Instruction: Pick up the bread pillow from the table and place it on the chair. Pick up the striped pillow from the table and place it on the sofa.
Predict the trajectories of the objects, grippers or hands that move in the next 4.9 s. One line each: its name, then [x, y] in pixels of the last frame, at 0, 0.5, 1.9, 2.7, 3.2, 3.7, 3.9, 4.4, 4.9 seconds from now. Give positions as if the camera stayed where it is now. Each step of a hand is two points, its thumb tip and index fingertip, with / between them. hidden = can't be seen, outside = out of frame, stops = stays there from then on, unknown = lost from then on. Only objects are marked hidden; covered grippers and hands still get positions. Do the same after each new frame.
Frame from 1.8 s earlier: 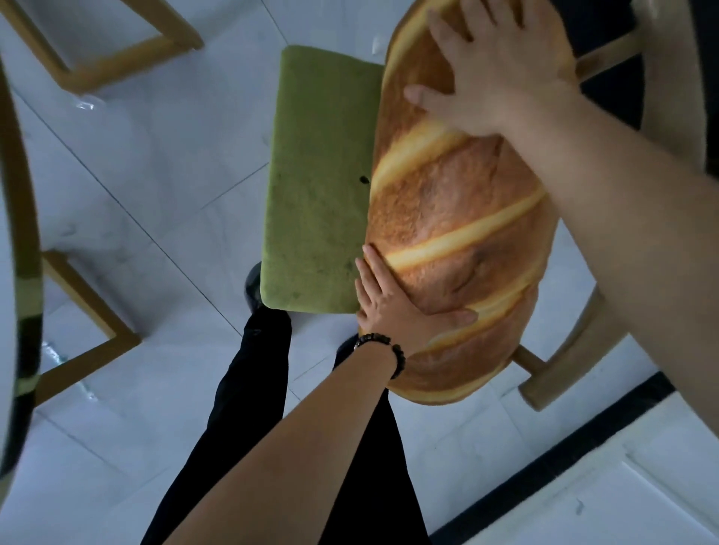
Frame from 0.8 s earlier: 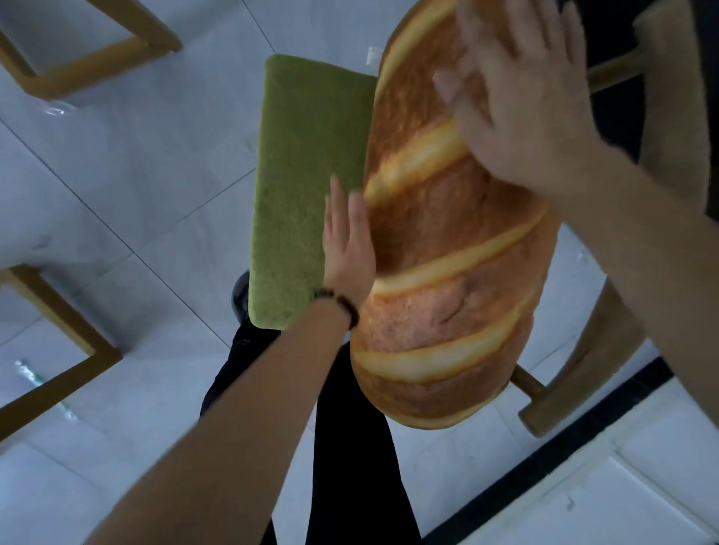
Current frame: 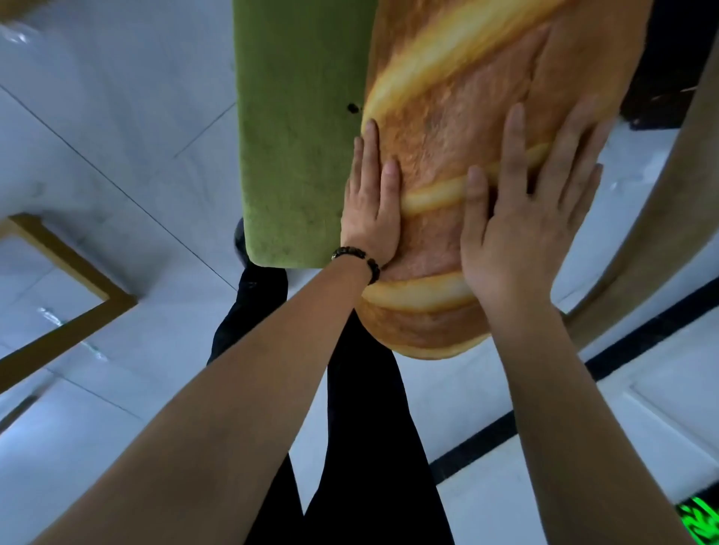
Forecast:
bread-shaped pillow: [477, 118] [471, 157] hidden hidden hidden hidden hidden hidden hidden
left hand: [389, 160]/[368, 124] [369, 236]/[353, 211] unknown
right hand: [484, 168]/[530, 114] [432, 275]/[472, 241] unknown

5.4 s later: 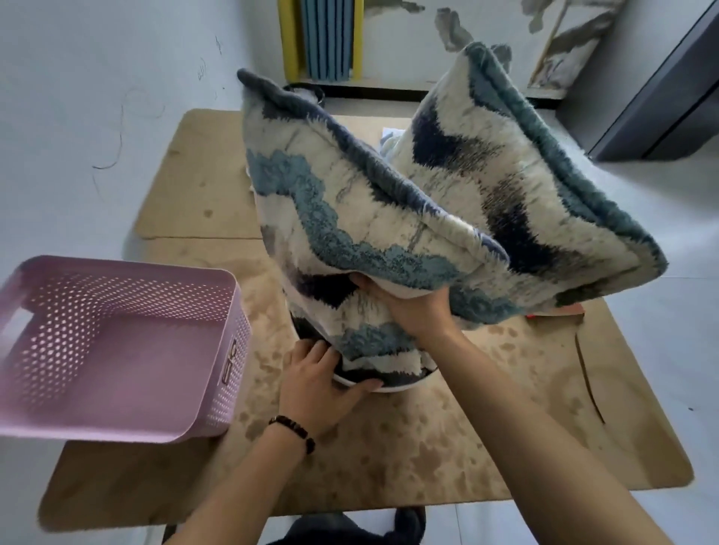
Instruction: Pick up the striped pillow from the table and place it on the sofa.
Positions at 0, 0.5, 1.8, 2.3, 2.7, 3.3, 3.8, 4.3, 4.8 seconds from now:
black perforated basket with white rim: [365, 376] [368, 355] [305, 355] [328, 365] [312, 373] [285, 397] [325, 462] outside hidden
left hand: [375, 376]/[342, 356] [383, 371]/[351, 370] [322, 405]/[280, 401] [337, 409]/[294, 396] [338, 419]/[291, 413] [292, 435]/[264, 419] [347, 486]/[343, 461] unknown
right hand: [354, 281]/[378, 259] [417, 210]/[438, 196] [525, 282]/[510, 264] [606, 215]/[597, 182] outside outside unknown

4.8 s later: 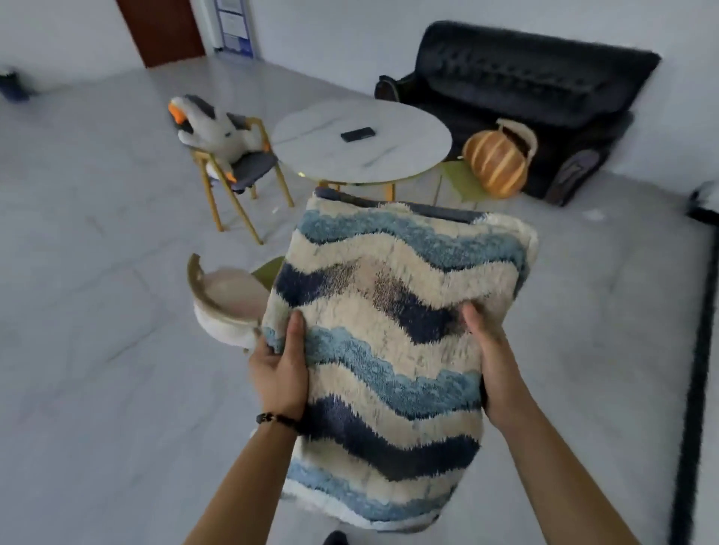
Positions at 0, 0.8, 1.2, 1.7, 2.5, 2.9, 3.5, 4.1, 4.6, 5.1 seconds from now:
zigzag striped pillow with navy edge: [393, 348] [393, 348] [393, 348] [393, 348] [393, 348] [393, 348] [548, 44] [534, 80] [526, 105] [528, 101]
left hand: [300, 313]/[299, 316] [575, 108]/[564, 122] [594, 80]/[589, 87] [663, 60]/[653, 62] [605, 17]/[595, 27] [572, 22]/[566, 26] [530, 46]/[531, 41] [519, 74]/[518, 72] [511, 100]/[504, 96] [511, 95]/[509, 93]
right hand: [456, 302]/[456, 294] [638, 145]/[652, 139] [635, 105]/[648, 92] [702, 71]/[703, 81] [644, 24]/[660, 21] [608, 29]/[607, 30] [544, 42]/[543, 39] [556, 84]/[558, 82] [539, 114]/[555, 113] [542, 116]/[547, 118]

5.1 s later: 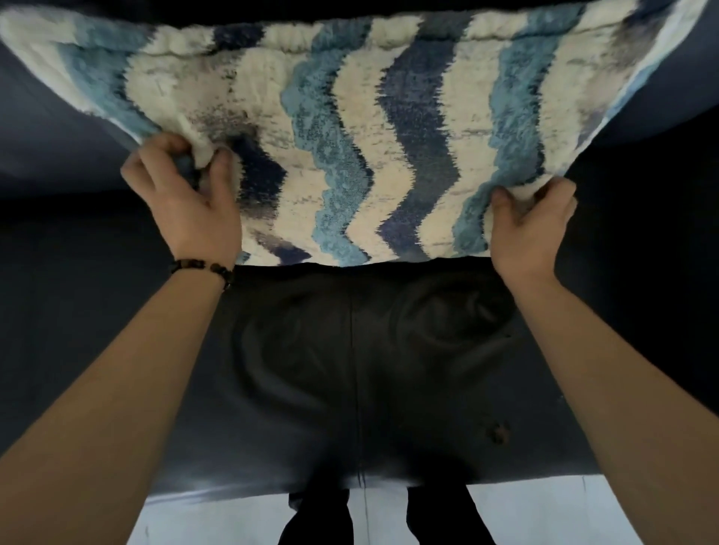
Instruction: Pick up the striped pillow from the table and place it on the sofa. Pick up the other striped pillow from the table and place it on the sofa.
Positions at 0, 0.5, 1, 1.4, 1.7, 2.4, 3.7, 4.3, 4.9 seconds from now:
zigzag striped pillow with navy edge: [365, 135] [361, 129] [364, 156] [361, 171] [358, 172] [367, 137] [355, 141] [376, 143] [376, 143]
left hand: [220, 156]/[193, 152] [300, 222]/[274, 93] [306, 284]/[281, 254] [247, 244]/[220, 230] [212, 233]/[216, 241] [296, 125]/[256, 57] [267, 218]/[227, 184] unknown
right hand: [500, 193]/[531, 190] [403, 230]/[400, 114] [403, 257]/[360, 221] [481, 245]/[522, 212] [501, 214]/[504, 218] [505, 111]/[564, 30] [447, 225]/[505, 172] unknown

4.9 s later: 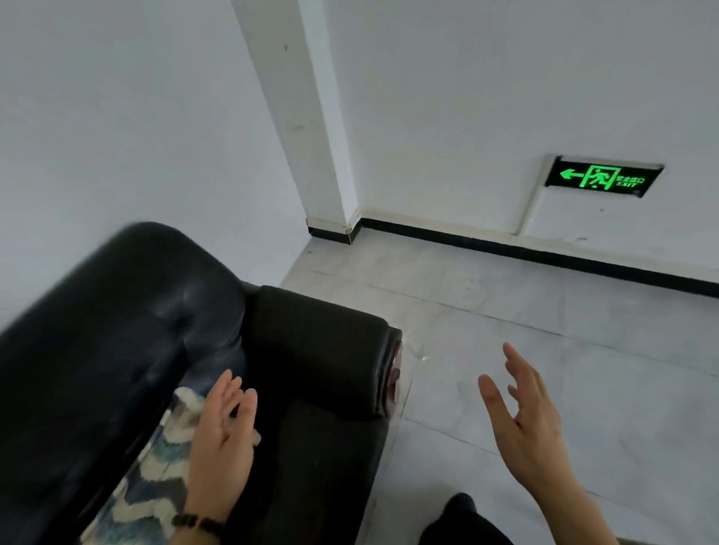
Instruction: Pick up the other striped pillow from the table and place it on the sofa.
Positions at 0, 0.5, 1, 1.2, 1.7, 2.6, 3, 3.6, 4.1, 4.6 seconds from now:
left hand: [253, 391]/[235, 366] [461, 209]/[436, 196] outside outside outside outside unknown
right hand: [488, 382]/[505, 343] [623, 250]/[646, 238] outside outside outside unknown

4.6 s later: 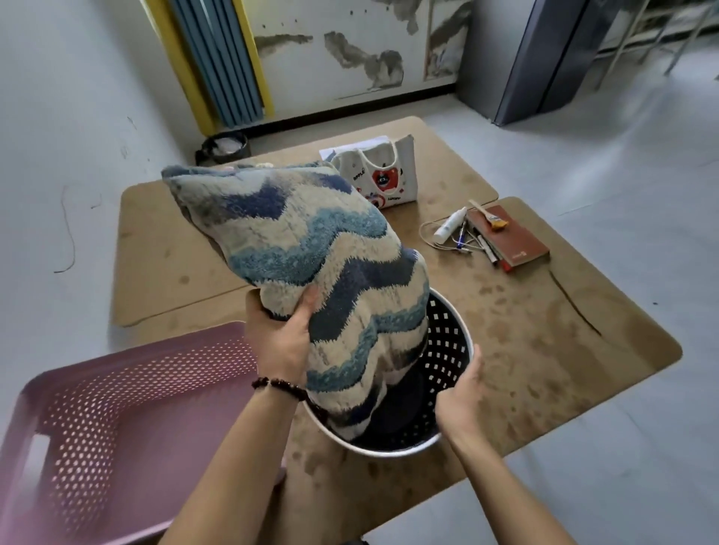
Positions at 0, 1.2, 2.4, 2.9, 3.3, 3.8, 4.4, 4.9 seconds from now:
zigzag striped pillow with teal edge: [326, 281] outside hidden hidden hidden hidden hidden hidden
black perforated basket with white rim: [393, 388] [435, 517] hidden hidden hidden hidden hidden hidden
left hand: [318, 286]/[281, 280] outside unknown

